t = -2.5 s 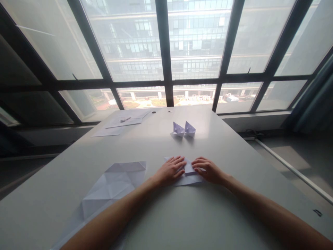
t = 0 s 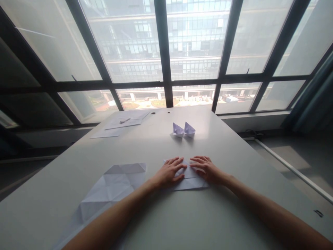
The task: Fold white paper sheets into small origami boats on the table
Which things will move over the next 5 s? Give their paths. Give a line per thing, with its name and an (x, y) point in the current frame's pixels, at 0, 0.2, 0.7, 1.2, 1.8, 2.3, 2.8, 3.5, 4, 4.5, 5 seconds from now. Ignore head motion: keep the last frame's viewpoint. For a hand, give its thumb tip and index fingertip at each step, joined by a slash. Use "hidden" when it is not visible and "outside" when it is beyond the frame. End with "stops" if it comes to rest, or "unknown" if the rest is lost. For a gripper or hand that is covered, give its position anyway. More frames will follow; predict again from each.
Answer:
right hand: (197, 171)/(189, 167) (198, 170)/(190, 167) (194, 181)/(186, 176) (194, 176)/(188, 175) (194, 176)/(189, 175) (197, 172)/(189, 173) (195, 171)/(189, 173) stops

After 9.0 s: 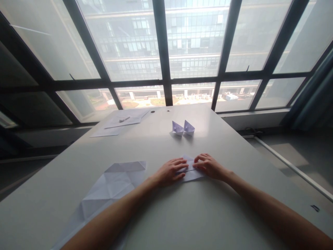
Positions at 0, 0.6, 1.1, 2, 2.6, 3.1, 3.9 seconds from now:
right hand: (197, 166)/(192, 169) (194, 174)/(188, 173) stops

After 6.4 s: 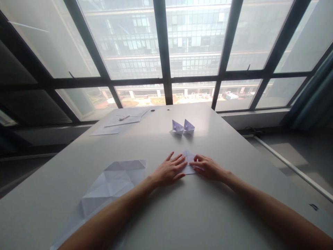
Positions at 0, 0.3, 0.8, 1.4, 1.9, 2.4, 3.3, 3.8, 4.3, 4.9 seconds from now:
left hand: (185, 176)/(189, 163) (185, 178)/(191, 163) (184, 174)/(190, 165) (183, 169)/(187, 165) (183, 170)/(188, 164) (182, 171)/(187, 164) (180, 162)/(184, 162) (181, 167)/(185, 169) (182, 169)/(188, 169) (180, 166)/(185, 167)
right hand: (195, 168)/(189, 165) (195, 169)/(187, 165) (199, 159)/(196, 159) (199, 160)/(194, 160) (195, 168)/(192, 163) (195, 170)/(191, 163) (197, 160)/(194, 161) (196, 164)/(195, 167) (198, 162)/(198, 166) (199, 160)/(198, 163)

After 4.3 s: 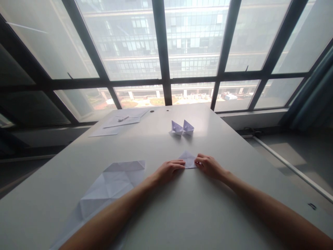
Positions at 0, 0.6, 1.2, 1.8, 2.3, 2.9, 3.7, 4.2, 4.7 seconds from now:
left hand: (182, 169)/(188, 170) (180, 167)/(185, 168) (181, 168)/(185, 170) (181, 169)/(183, 171) (181, 168)/(183, 170) (177, 161)/(177, 157) (176, 162)/(175, 163) (176, 160)/(177, 154) (174, 159)/(175, 161)
right hand: (198, 163)/(198, 167) (198, 161)/(197, 163) (195, 165)/(197, 159) (195, 167)/(201, 163) (195, 166)/(196, 157) (197, 159)/(200, 161) stops

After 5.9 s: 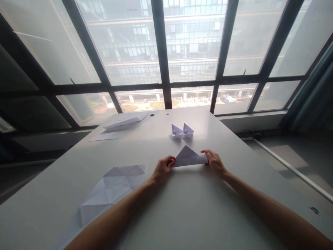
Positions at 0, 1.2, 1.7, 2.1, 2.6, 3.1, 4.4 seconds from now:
right hand: (205, 151)/(200, 153) (202, 156)/(201, 156) (198, 162)/(197, 163) (201, 157)/(199, 154) (202, 154)/(205, 154) (200, 157)/(198, 154) (203, 158)/(201, 154)

